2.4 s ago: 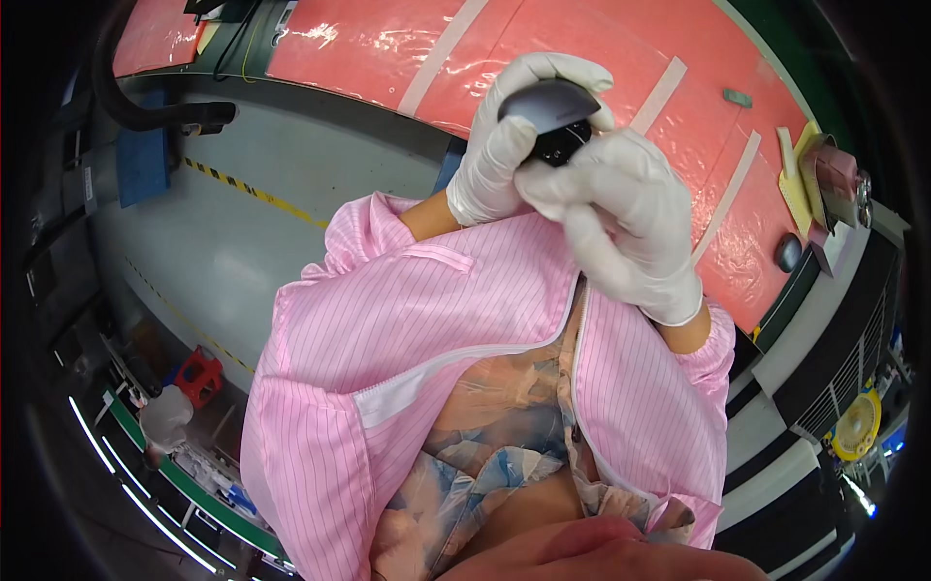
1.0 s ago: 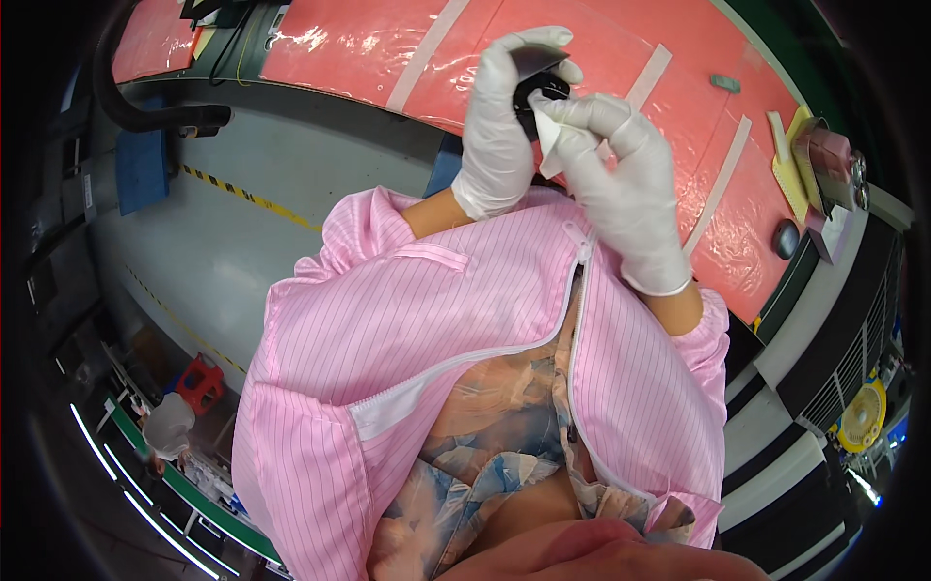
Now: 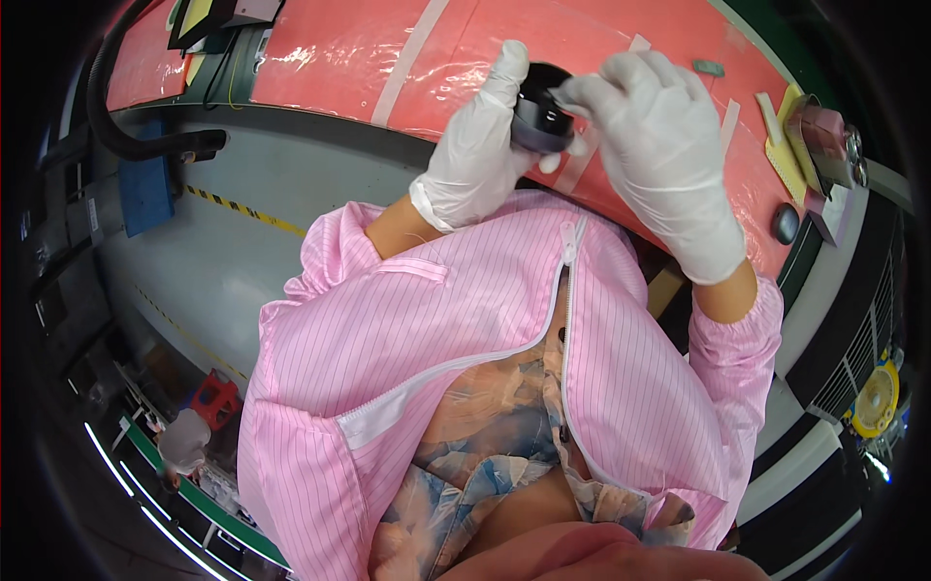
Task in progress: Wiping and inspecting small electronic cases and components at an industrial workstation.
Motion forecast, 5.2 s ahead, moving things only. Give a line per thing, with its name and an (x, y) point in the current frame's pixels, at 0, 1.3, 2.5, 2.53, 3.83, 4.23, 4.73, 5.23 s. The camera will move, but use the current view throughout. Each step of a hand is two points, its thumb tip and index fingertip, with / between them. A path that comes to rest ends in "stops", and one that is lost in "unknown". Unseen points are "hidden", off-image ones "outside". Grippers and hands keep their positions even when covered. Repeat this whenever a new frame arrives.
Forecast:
blue-gray earbud charging case: (543, 109) (522, 88) (534, 102) (533, 104) (528, 110) (525, 86) (546, 101) (540, 88)
white wiping cloth: (567, 102) (639, 87) (651, 102) (653, 106) (600, 157) (585, 119) (655, 105) (646, 104)
left hand: (496, 41)/(573, 92) (467, 29)/(554, 70) (486, 29)/(586, 60) (485, 33)/(589, 62) (461, 89)/(582, 62) (452, 31)/(556, 43) (481, 39)/(581, 74) (482, 36)/(580, 77)
right hand: (608, 118)/(585, 89) (661, 95)/(658, 79) (657, 112)/(651, 90) (656, 116)/(652, 96) (603, 157)/(595, 138) (566, 148)/(547, 119) (656, 111)/(645, 84) (656, 120)/(647, 96)

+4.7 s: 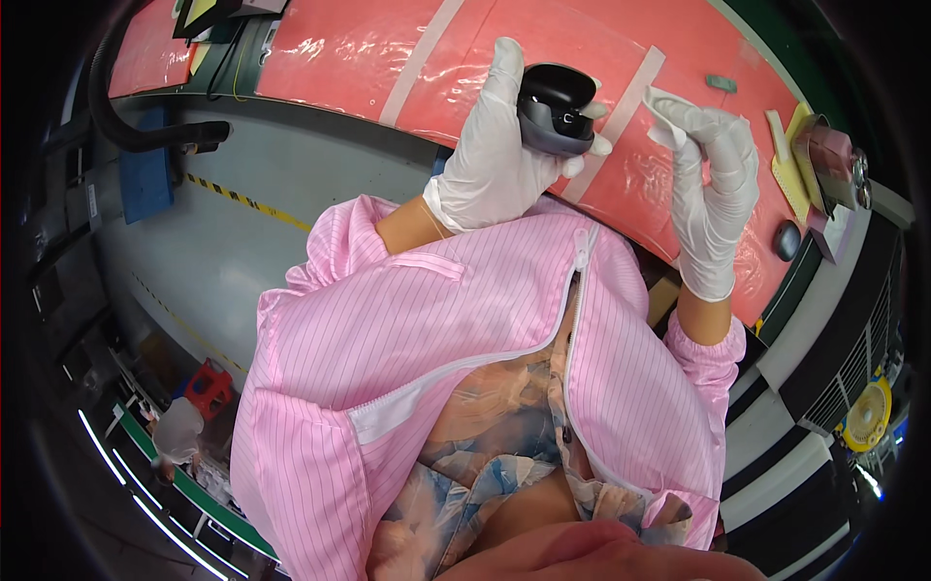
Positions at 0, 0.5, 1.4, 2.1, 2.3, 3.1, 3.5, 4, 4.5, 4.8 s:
blue-gray earbud charging case: (556, 110) (549, 97) (569, 109) (588, 132) (593, 139) (571, 148) (586, 139) (600, 144) (672, 169) (769, 214)
white wiping cloth: (665, 121) (653, 116) (620, 107) (647, 91) (697, 141) (604, 122) (679, 126) (636, 136) (668, 113) (670, 136)
left hand: (493, 44)/(592, 84) (493, 41)/(591, 87) (559, 63)/(608, 77) (570, 90)/(630, 112) (575, 93)/(631, 119) (550, 99)/(594, 116) (605, 165)/(617, 91) (601, 181)/(621, 59) (656, 191)/(662, 104) (612, 105)/(618, 82)
right hand: (666, 126)/(657, 99) (663, 132)/(655, 108) (630, 138)/(625, 102) (635, 151)/(662, 90) (606, 164)/(639, 80) (623, 158)/(600, 119) (689, 135)/(687, 116) (635, 157)/(636, 131) (650, 193)/(681, 137) (759, 216)/(776, 209)

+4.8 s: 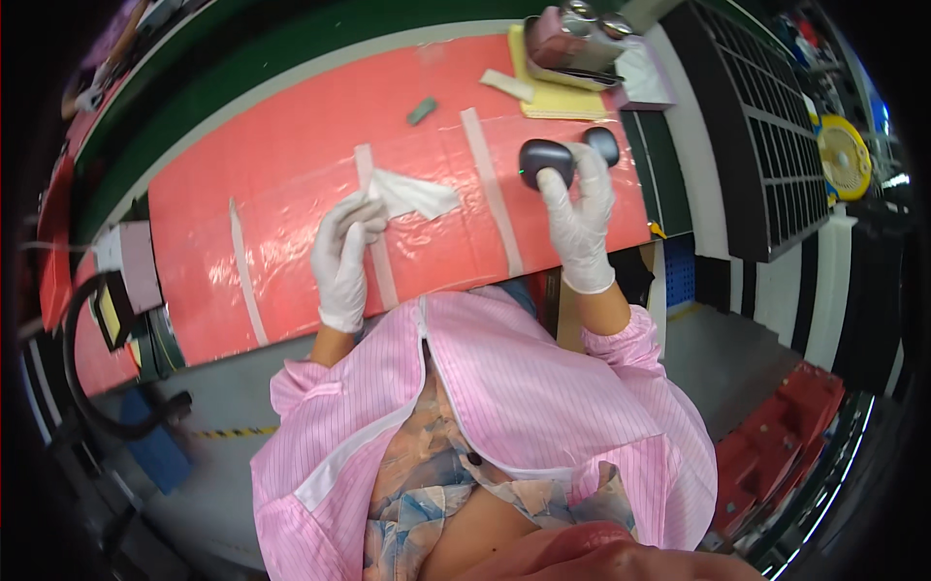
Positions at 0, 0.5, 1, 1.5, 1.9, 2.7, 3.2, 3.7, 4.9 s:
blue-gray earbud charging case: (545, 163) (583, 177) (724, 197) (768, 159) hidden hidden hidden hidden hidden
blue-gray earbud charging case: (602, 145) (604, 156) (744, 174) (785, 146) hidden hidden hidden hidden hidden
left hand: (365, 223)/(363, 197) (363, 227)/(364, 206) (357, 227)/(354, 205) (352, 231)/(353, 209) (353, 234)/(347, 217) (376, 247)/(373, 219) (386, 241)/(386, 216) (390, 232)/(384, 210) (385, 253)/(379, 222)
right hand: (535, 176)/(551, 150) (587, 175)/(597, 162) (728, 200)/(727, 183) (778, 160)/(773, 155) (809, 87)/(819, 99) (785, 73)/(800, 73) outside (689, 4)/outside (734, 15)/(726, 5)

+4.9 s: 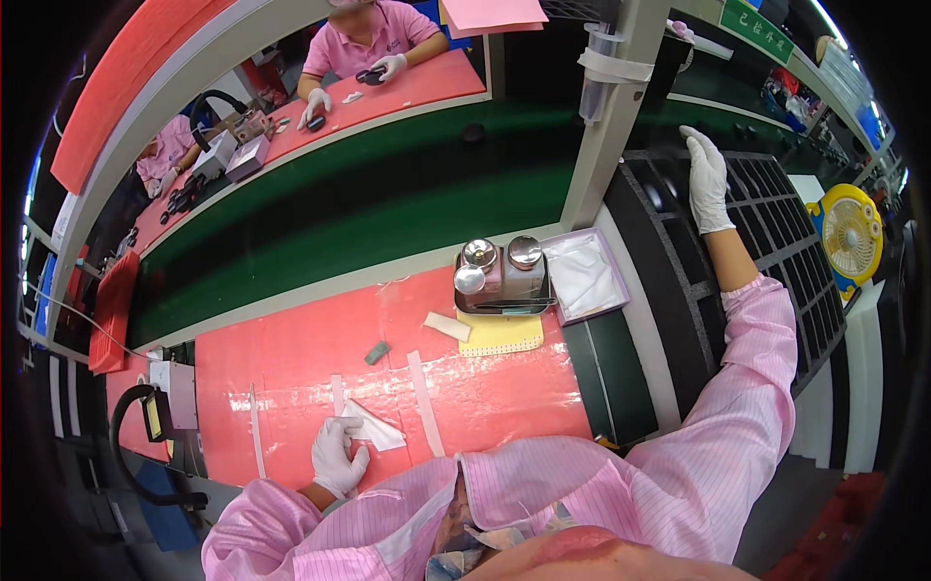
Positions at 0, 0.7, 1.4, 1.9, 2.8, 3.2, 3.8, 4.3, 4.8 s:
blue-gray earbud charging case: (473, 135) (473, 135) (473, 135) (473, 135) (473, 135) (473, 135) hidden hidden (240, 432)
left hand: (360, 450)/(355, 426) (360, 447)/(354, 425) (364, 446)/(359, 424) (366, 447)/(361, 425) (352, 435)/(358, 417) (389, 171)/(390, 137) (399, 174)/(399, 169) (219, 330)/(213, 322) (272, 392)/(254, 387)
right hand: (690, 139)/(682, 129) (745, 142)/(736, 166) (755, 150)/(744, 166) (754, 148)/(741, 162) (753, 150)/(734, 161) (746, 149)/(732, 159) (737, 146)/(726, 156) (723, 137)/(713, 144) (664, 130)/(666, 130)

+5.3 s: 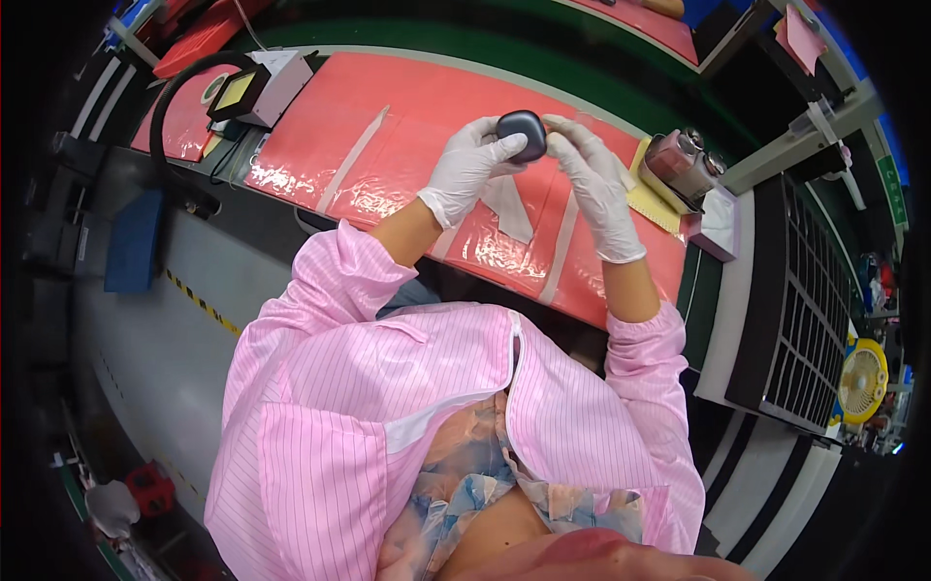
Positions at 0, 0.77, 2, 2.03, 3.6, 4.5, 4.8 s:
blue-gray earbud charging case: (521, 137) (560, 155) hidden hidden (478, 178) (499, 198) (481, 216)
left hand: (514, 133)/(517, 127) (561, 123)/(556, 142) (654, 89)/(670, 71) (648, 82)/(662, 65) (474, 197)/(480, 174) (492, 215)/(495, 193) (465, 181)/(485, 184)
right hand: (554, 141)/(553, 124) (552, 160)/(566, 135) (518, 164)/(525, 156) (511, 163)/(519, 154) (508, 166)/(500, 158) (522, 182)/(509, 171) (526, 172)/(498, 176)

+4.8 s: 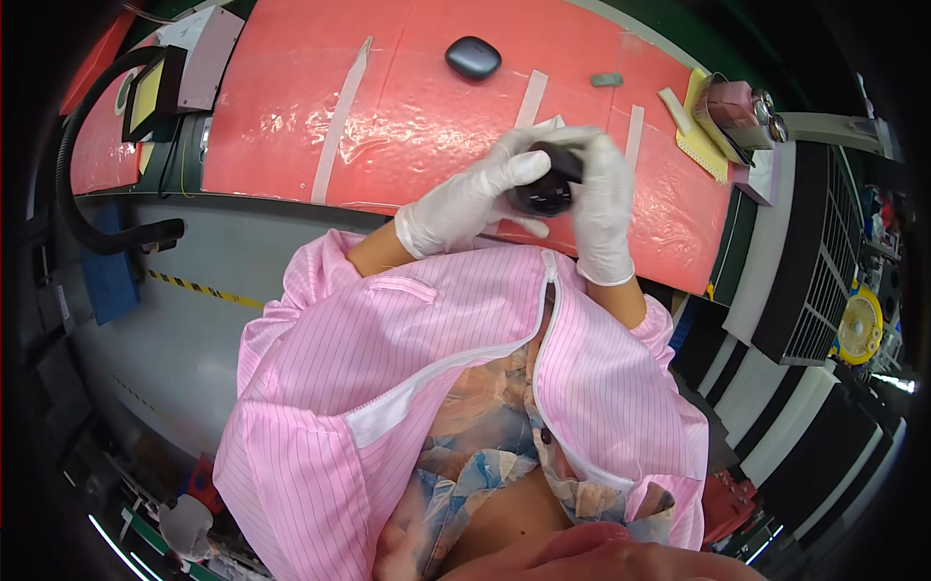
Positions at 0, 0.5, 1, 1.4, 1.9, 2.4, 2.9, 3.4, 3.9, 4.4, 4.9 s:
white wiping cloth: (551, 125) (564, 147) (583, 197) (575, 129) (767, 107) (600, 98) (506, 150) (529, 150) (514, 166) (534, 176) (584, 158)
blue-gray earbud charging case: (547, 180) (268, 231) (222, 231) (261, 243) (445, 127) (502, 110) (489, 129) (495, 139) (485, 151) stops
left hand: (538, 153)/(544, 133) (235, 217)/(275, 204) (200, 228)/(218, 219) (231, 224)/(283, 208) (399, 71)/(483, 80) (457, 49)/(538, 78) (446, 72)/(523, 101) (462, 80)/(544, 115) (436, 89)/(537, 115) (465, 152)/(518, 101) (439, 124)/(512, 99)
right hand: (613, 138)/(567, 129) (583, 162)/(589, 152) (602, 156)/(605, 154) (572, 144)/(576, 122) (772, 115)/(768, 100) (635, 118)/(620, 90) (542, 159)/(515, 140) (568, 158)/(558, 131) (552, 176)/(527, 155) (529, 187)/(523, 169) (565, 158)/(564, 129)

